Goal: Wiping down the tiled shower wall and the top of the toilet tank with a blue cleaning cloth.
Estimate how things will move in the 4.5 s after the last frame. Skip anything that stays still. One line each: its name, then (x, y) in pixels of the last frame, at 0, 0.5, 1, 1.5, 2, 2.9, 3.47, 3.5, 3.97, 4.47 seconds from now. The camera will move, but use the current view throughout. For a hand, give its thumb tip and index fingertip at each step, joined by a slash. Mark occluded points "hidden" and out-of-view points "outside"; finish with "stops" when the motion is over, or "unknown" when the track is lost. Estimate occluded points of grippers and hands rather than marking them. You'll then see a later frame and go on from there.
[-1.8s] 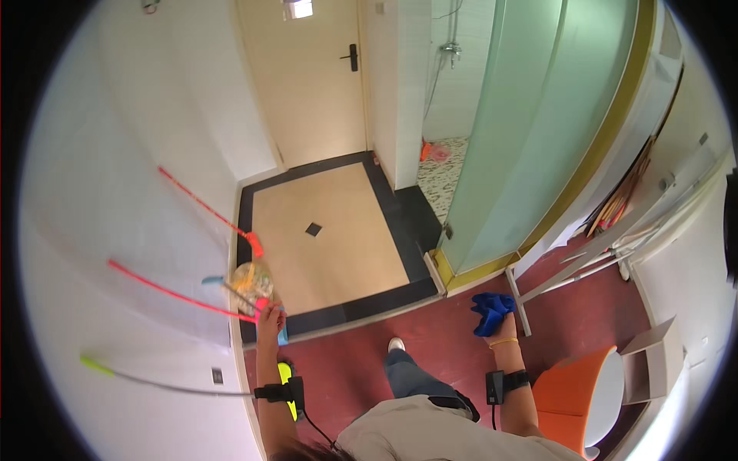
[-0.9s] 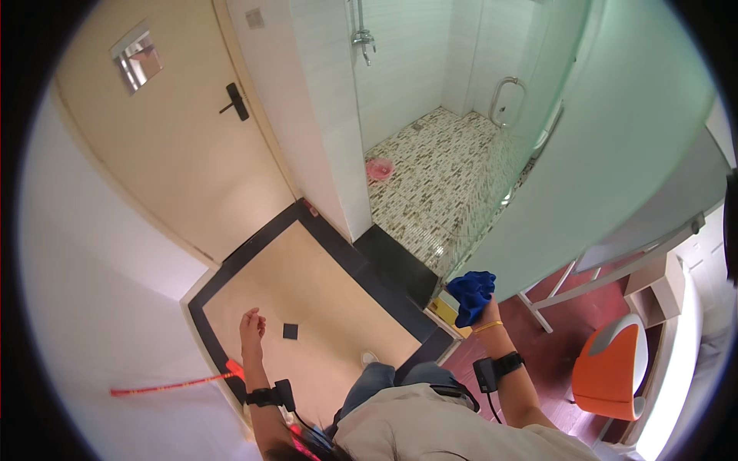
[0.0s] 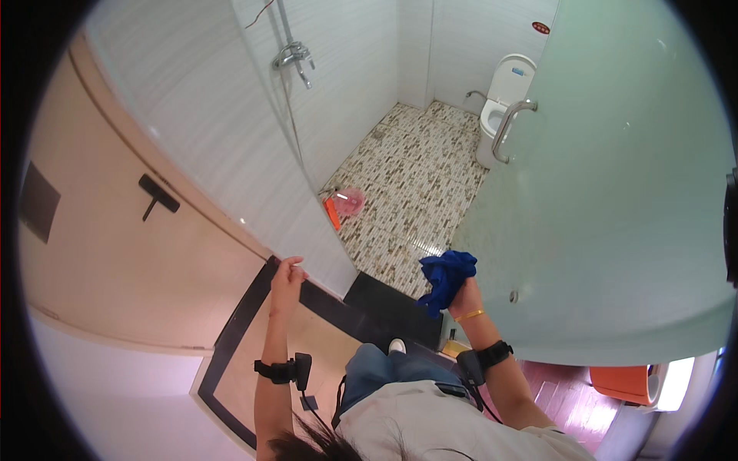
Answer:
blue cleaning cloth: (446, 279) (434, 200) (369, 122) (256, 123) (214, 68) (212, 116) (184, 96) (186, 100) (174, 84) (207, 128)
left hand: (300, 268)/(301, 261) (302, 139)/(306, 120) (290, 111)/(291, 101) (286, 121)/(272, 111) (293, 125)/(274, 102) (250, 116)/(230, 100) (232, 110)/(216, 98) (230, 111)/(214, 99) (229, 117)/(212, 104) (233, 117)/(211, 103)
right hand: (465, 262)/(447, 257) (454, 186)/(438, 181) (383, 108)/(365, 110) (277, 138)/(254, 129) (236, 81)/(201, 69) (215, 129)/(202, 109) (179, 103)/(176, 91) (181, 107)/(177, 93) (169, 86)/(166, 77) (208, 139)/(198, 129)

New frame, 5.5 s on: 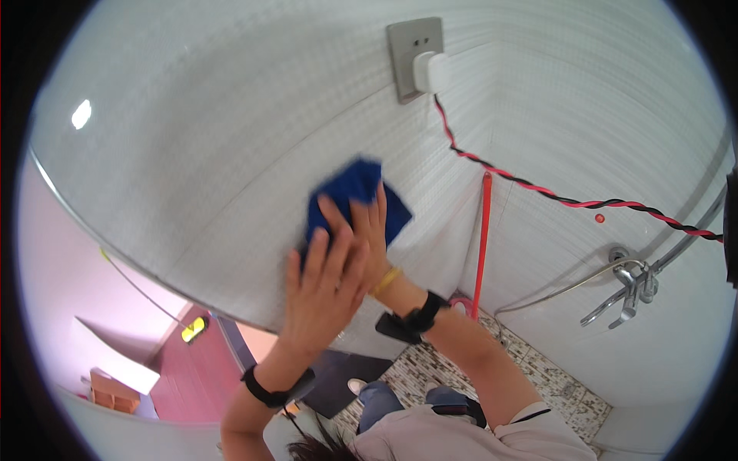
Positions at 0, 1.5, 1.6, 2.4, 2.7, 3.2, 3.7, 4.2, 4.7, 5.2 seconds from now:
blue cleaning cloth: (355, 207) (284, 265) (290, 268) (344, 266) (383, 272) (409, 210) (419, 242) (544, 253) (692, 178) (638, 188)
left hand: (358, 297)/(360, 260) (311, 331)/(300, 295) (313, 330)/(305, 295) (335, 324)/(336, 291) (361, 322)/(368, 287) (381, 311)/(382, 273) (420, 290)/(413, 251) (521, 265)/(520, 245) (583, 241)/(585, 237) (599, 223)/(601, 218)
right hand: (314, 249)/(317, 206) (263, 310)/(251, 278) (263, 310)/(251, 277) (297, 276)/(328, 240) (364, 263)/(394, 248) (380, 203)/(414, 176) (423, 241)/(416, 238) (561, 247)/(545, 236) (680, 159)/(701, 154) (613, 196)/(628, 169)

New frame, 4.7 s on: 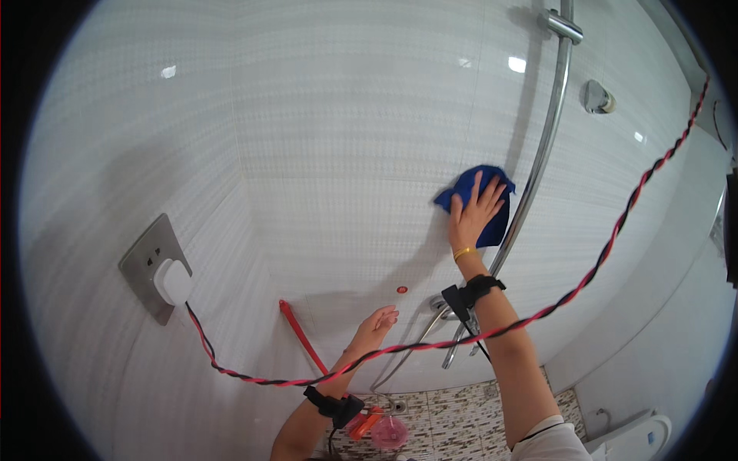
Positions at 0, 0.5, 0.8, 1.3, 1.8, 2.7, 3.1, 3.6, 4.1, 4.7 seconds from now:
blue cleaning cloth: (479, 202) (426, 240) (410, 219) (356, 194) (302, 225) (398, 291) (490, 289) (461, 327) (465, 331) (456, 304)
left hand: (393, 317)/(395, 309) (402, 291)/(402, 284) (382, 288)/(383, 284) (349, 257)/(348, 249) (323, 290)/(320, 286) (377, 314)/(381, 312) (423, 326)/(426, 321) (446, 320)/(455, 328) (449, 319)/(445, 320) (440, 320)/(445, 310)
right hand: (459, 194)/(483, 174) (404, 261)/(408, 231) (383, 234)/(390, 200) (333, 218)/(324, 183) (291, 254)/(269, 228) (397, 299)/(385, 288) (480, 291)/(495, 270) (456, 325)/(472, 321) (480, 313)/(471, 322) (457, 292)/(466, 294)

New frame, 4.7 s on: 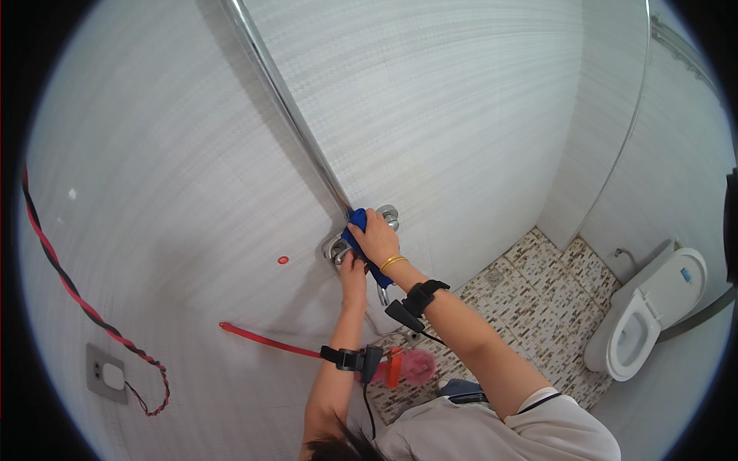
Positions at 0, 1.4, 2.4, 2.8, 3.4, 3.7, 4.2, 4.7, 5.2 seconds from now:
blue cleaning cloth: (361, 236) (377, 231) (376, 227) (373, 228) (370, 229) (366, 230) (385, 266) (347, 265) (343, 267)
left hand: (359, 259)/(361, 245) (364, 260)/(359, 260) (360, 254)/(363, 256) (356, 253)/(360, 254) (353, 254)/(359, 255) (351, 252)/(358, 253) (376, 275)/(362, 270) (349, 270)/(336, 265) (338, 266)/(324, 261)
right hand: (352, 225)/(367, 220) (376, 251)/(369, 229) (383, 242)/(375, 223) (375, 248)/(357, 228) (369, 244)/(356, 230) (369, 237)/(359, 227) (389, 249)/(376, 267) (376, 294)/(368, 289) (384, 308)/(377, 306)

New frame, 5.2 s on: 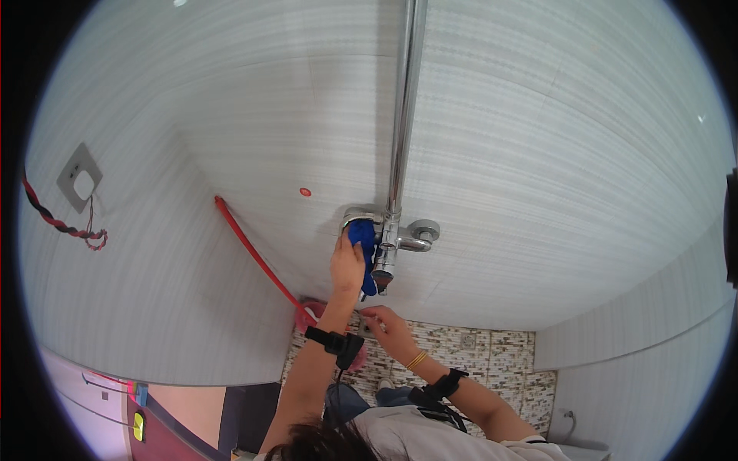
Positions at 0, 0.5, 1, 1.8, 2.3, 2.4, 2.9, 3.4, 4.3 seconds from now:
blue cleaning cloth: (363, 248) (355, 250) (363, 204) (385, 281) (386, 296) (379, 288) (349, 281) (374, 305) (370, 333)
left hand: (359, 243)/(350, 227) (346, 246)/(336, 231) (367, 216)/(359, 195) (371, 287)/(369, 277) (377, 302)/(383, 284) (373, 302)/(377, 282) (349, 284)/(348, 262) (381, 298)/(360, 280) (372, 315)/(361, 313)
right hand: (369, 321)/(364, 313) (373, 339)/(368, 332) (374, 341)/(368, 336) (380, 341)/(376, 337) (392, 346)/(389, 340) (394, 342)/(391, 340) (397, 350)/(394, 347) (392, 357)/(390, 354) (394, 355)/(394, 346)

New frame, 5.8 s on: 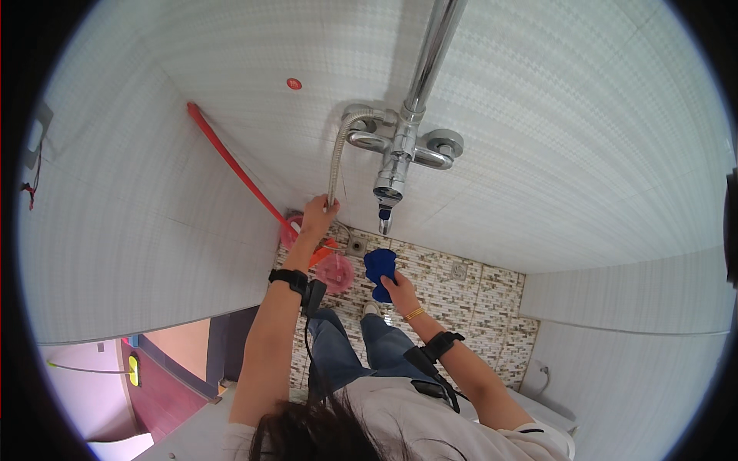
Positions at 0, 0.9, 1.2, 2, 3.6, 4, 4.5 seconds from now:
blue cleaning cloth: (381, 272) (460, 107) (451, 129) (501, 96) (508, 82) (487, 106) (504, 118)
left hand: (335, 206)/(331, 201) (437, 186)/(454, 156) (452, 180)/(469, 133) (498, 143)/(504, 76) (536, 265)/(545, 259) (513, 364)/(514, 356) (495, 456)/(505, 442)
right hand: (381, 276)/(383, 277) (447, 122)/(454, 102) (439, 147)/(441, 124) (455, 102)/(474, 75) (511, 98)/(525, 77) (488, 128)/(497, 110) (501, 139)/(510, 123)

